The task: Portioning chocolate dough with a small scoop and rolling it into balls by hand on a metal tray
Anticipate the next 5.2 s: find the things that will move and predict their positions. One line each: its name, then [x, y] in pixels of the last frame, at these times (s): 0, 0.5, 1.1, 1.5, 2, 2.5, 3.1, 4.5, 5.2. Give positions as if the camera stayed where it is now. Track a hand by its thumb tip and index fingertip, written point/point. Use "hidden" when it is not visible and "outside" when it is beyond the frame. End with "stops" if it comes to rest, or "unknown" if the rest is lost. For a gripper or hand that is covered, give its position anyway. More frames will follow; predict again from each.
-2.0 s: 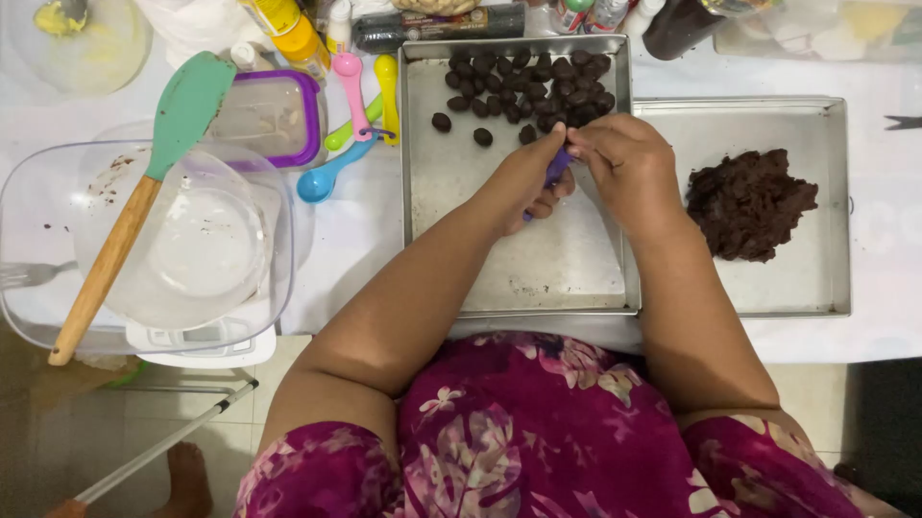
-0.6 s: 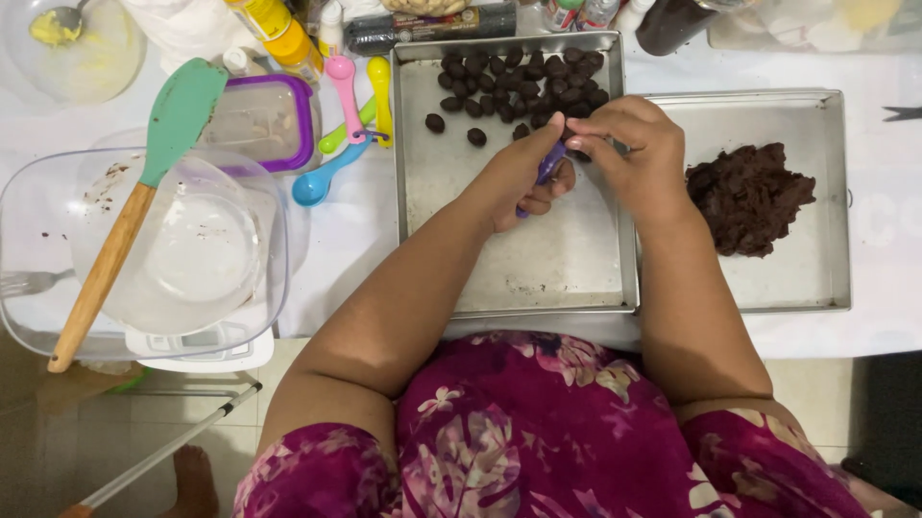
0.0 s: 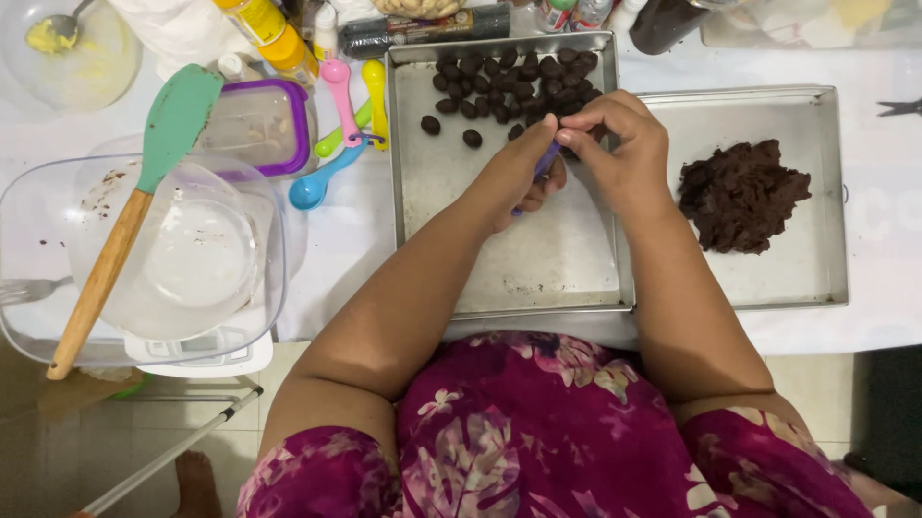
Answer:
left hand: [554, 112]/[569, 148] [557, 109]/[562, 166] [547, 107]/[586, 145] [554, 111]/[562, 174] [553, 115]/[583, 156] [565, 120]/[583, 148] [565, 118]/[567, 170] [552, 103]/[584, 154] [557, 109]/[591, 158]
right hand: [558, 131]/[566, 127] [561, 136]/[573, 110] [664, 87]/[647, 102] [566, 156]/[564, 123] [584, 143]/[588, 107] [572, 133]/[577, 125] [605, 108]/[587, 103] [571, 122]/[563, 115] [594, 119]/[580, 101]

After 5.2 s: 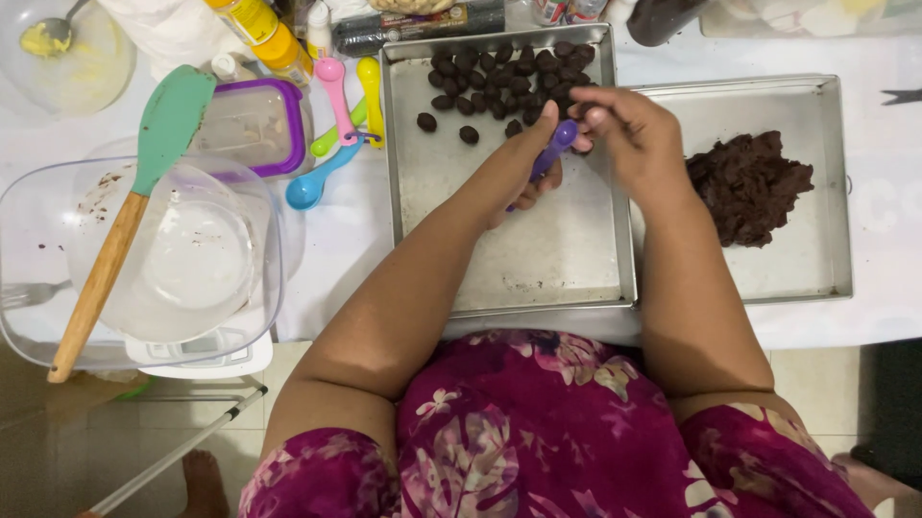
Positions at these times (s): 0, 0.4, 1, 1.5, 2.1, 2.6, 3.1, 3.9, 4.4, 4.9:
purple measuring scoop: [549, 155] [528, 131] [528, 128] [528, 130] [538, 135] [538, 134] [537, 135] [543, 146] [541, 165] [528, 151]
chocolate dough portion: hidden [640, 134] [637, 134] [639, 135] [640, 133] [641, 134] [640, 134] [608, 131] [560, 132] hidden
left hand: [553, 101]/[589, 151] [522, 88]/[562, 117] [523, 86]/[560, 116] [525, 88]/[561, 121] [538, 96]/[571, 134] [536, 96]/[572, 131] [537, 97]/[570, 132] [545, 104]/[576, 143] [555, 124]/[566, 145] [532, 103]/[551, 131]
right hand: [591, 111]/[577, 93] [699, 79]/[680, 70] [637, 141]/[642, 124] [683, 145]/[647, 122] [655, 142]/[654, 125] [663, 160]/[664, 133] [649, 152]/[657, 121] [604, 147]/[593, 119] [564, 142]/[565, 127] [547, 130]/[539, 117]

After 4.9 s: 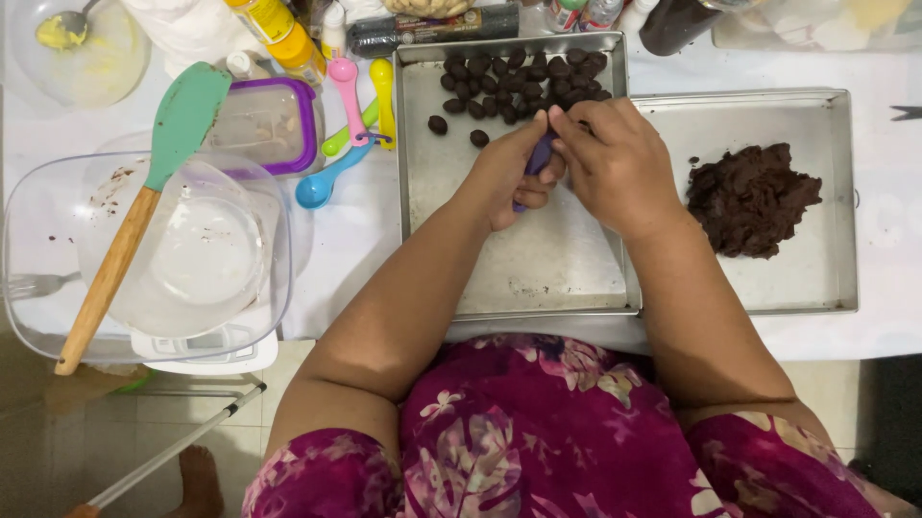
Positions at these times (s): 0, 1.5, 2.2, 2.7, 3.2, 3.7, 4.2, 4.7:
left hand: [545, 110]/[563, 138] [560, 116]/[594, 139] [571, 114]/[578, 152] [553, 100]/[579, 151] [549, 101]/[590, 157] [547, 100]/[582, 150] [549, 105]/[586, 153] [552, 104]/[582, 160]
right hand: [560, 137]/[552, 124] [592, 106]/[593, 106] [575, 130]/[583, 121] [581, 125]/[583, 105] [555, 147]/[561, 116] [582, 128]/[588, 98] [576, 126]/[567, 117] [569, 140]/[571, 111]

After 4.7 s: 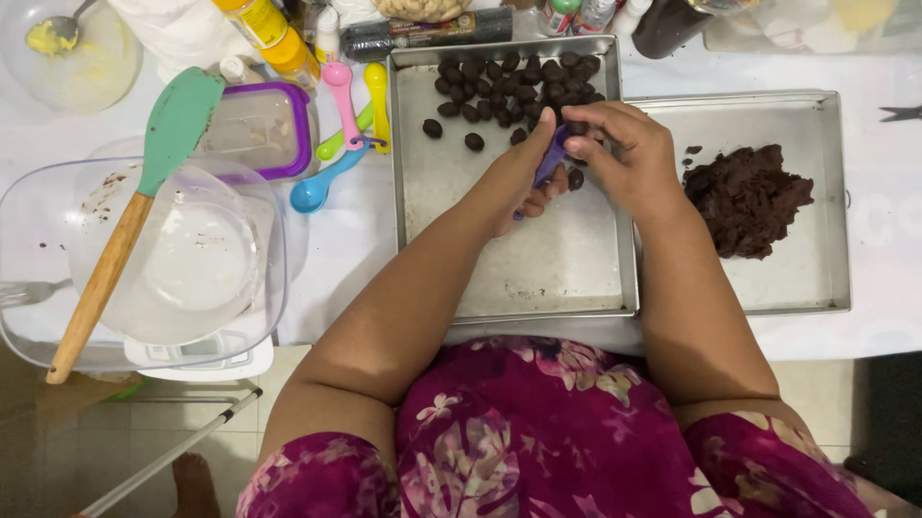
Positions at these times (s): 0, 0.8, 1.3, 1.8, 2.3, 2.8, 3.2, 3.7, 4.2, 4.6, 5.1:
purple measuring scoop: [550, 158] [525, 129] stops
chocolate dough portion: [576, 128] [552, 177] stops
chocolate dough portion: hidden [642, 144] [644, 142] [641, 142] [646, 144] [733, 123] [742, 107] [658, 112] [675, 153] [677, 171] [642, 145]
left hand: [548, 105]/[578, 160] [517, 91]/[553, 113] [516, 92]/[550, 114] [520, 96]/[550, 114] [524, 98]/[550, 117] [524, 99]/[550, 118] [524, 97]/[550, 115] stops
right hand: [564, 140]/[567, 112] [708, 154]/[706, 136] [651, 155]/[644, 122] [652, 149]/[641, 139] [675, 151]/[648, 136] [709, 136]/[723, 138] [744, 113]/[725, 116] [654, 115]/[644, 106] [679, 156]/[670, 143] [673, 173]/[672, 161] [651, 149]/[647, 140]

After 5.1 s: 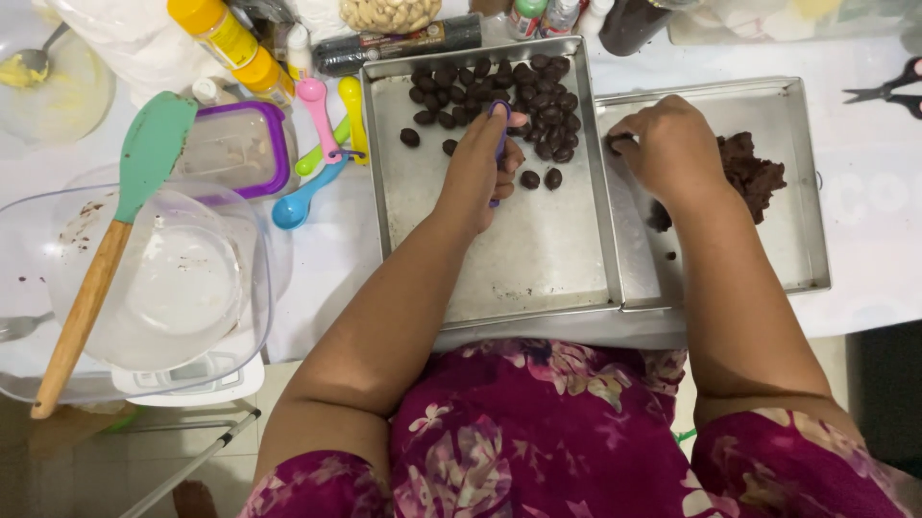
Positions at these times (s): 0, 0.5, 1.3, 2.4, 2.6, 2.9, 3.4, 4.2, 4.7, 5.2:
purple measuring scoop: [500, 137] [501, 137] [518, 153] [522, 162] [523, 172] [520, 171] [525, 163] stops
chocolate dough portion: [617, 142] [679, 183] [564, 136] [538, 128] [538, 129] [539, 130] [541, 133] hidden hidden [538, 129]
left hand: [501, 106]/[522, 122] [501, 105]/[526, 120] [515, 109]/[545, 142] [524, 115]/[546, 137] [534, 119]/[552, 133] [532, 123]/[555, 145] [525, 110]/[554, 153] [528, 122]/[550, 135] [531, 122]/[553, 130] [523, 117]/[553, 145]
right hand: [625, 146]/[621, 137] [667, 189]/[662, 174] [562, 175]/[563, 122] [546, 144]/[541, 115] [546, 129]/[540, 125] [577, 108]/[570, 103] [558, 130]/[548, 107] [534, 130]/[536, 120] [537, 130]/[538, 121] [625, 115]/[627, 115]

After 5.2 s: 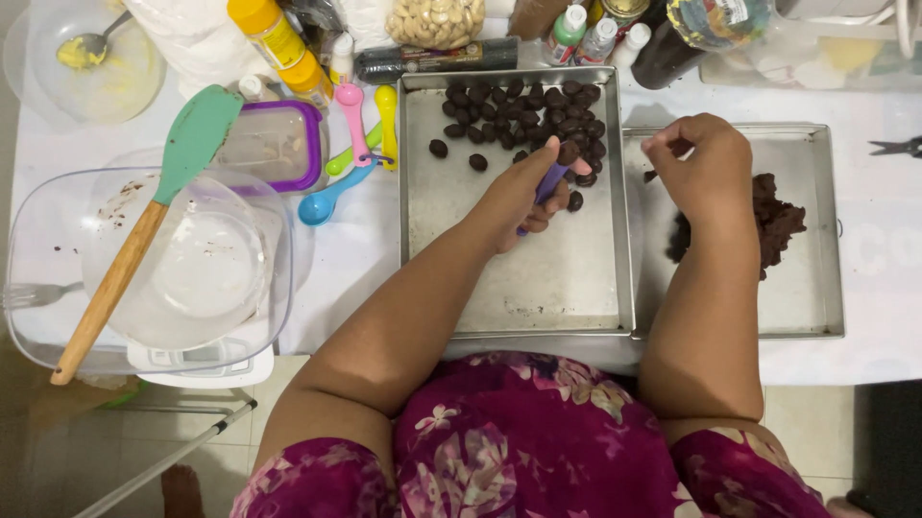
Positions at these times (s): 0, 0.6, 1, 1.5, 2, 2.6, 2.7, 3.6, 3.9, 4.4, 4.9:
purple measuring scoop: [550, 180] [547, 183] [549, 182] [548, 185] [551, 183] [552, 181] [554, 180] [543, 165] stops
chocolate dough portion: [569, 151] hidden hidden hidden hidden hidden [579, 172] [589, 206] [593, 216] stops
small chocolate dough scrap: [699, 167] [699, 167] [699, 167] [699, 167] [699, 167] [699, 167] [699, 167] [699, 167] [699, 167] [688, 169] [678, 169]
left hand: [555, 138]/[582, 168] [556, 137]/[576, 155] [556, 137]/[585, 151] [554, 136]/[577, 163] [558, 139]/[582, 150] [550, 133]/[581, 182] [549, 127]/[584, 180] [528, 119]/[577, 155] [526, 114]/[577, 151] [530, 117]/[579, 153] [536, 117]/[581, 155]
right hand: [654, 145]/[656, 145] [563, 157]/[554, 143] [565, 148]/[567, 138] [558, 155]/[559, 147] [567, 151]/[575, 144] [568, 153]/[564, 145] [577, 147]/[570, 141] [623, 167]/[625, 161] [732, 141]/[699, 125] [686, 155]/[679, 145] [694, 175]/[676, 162]

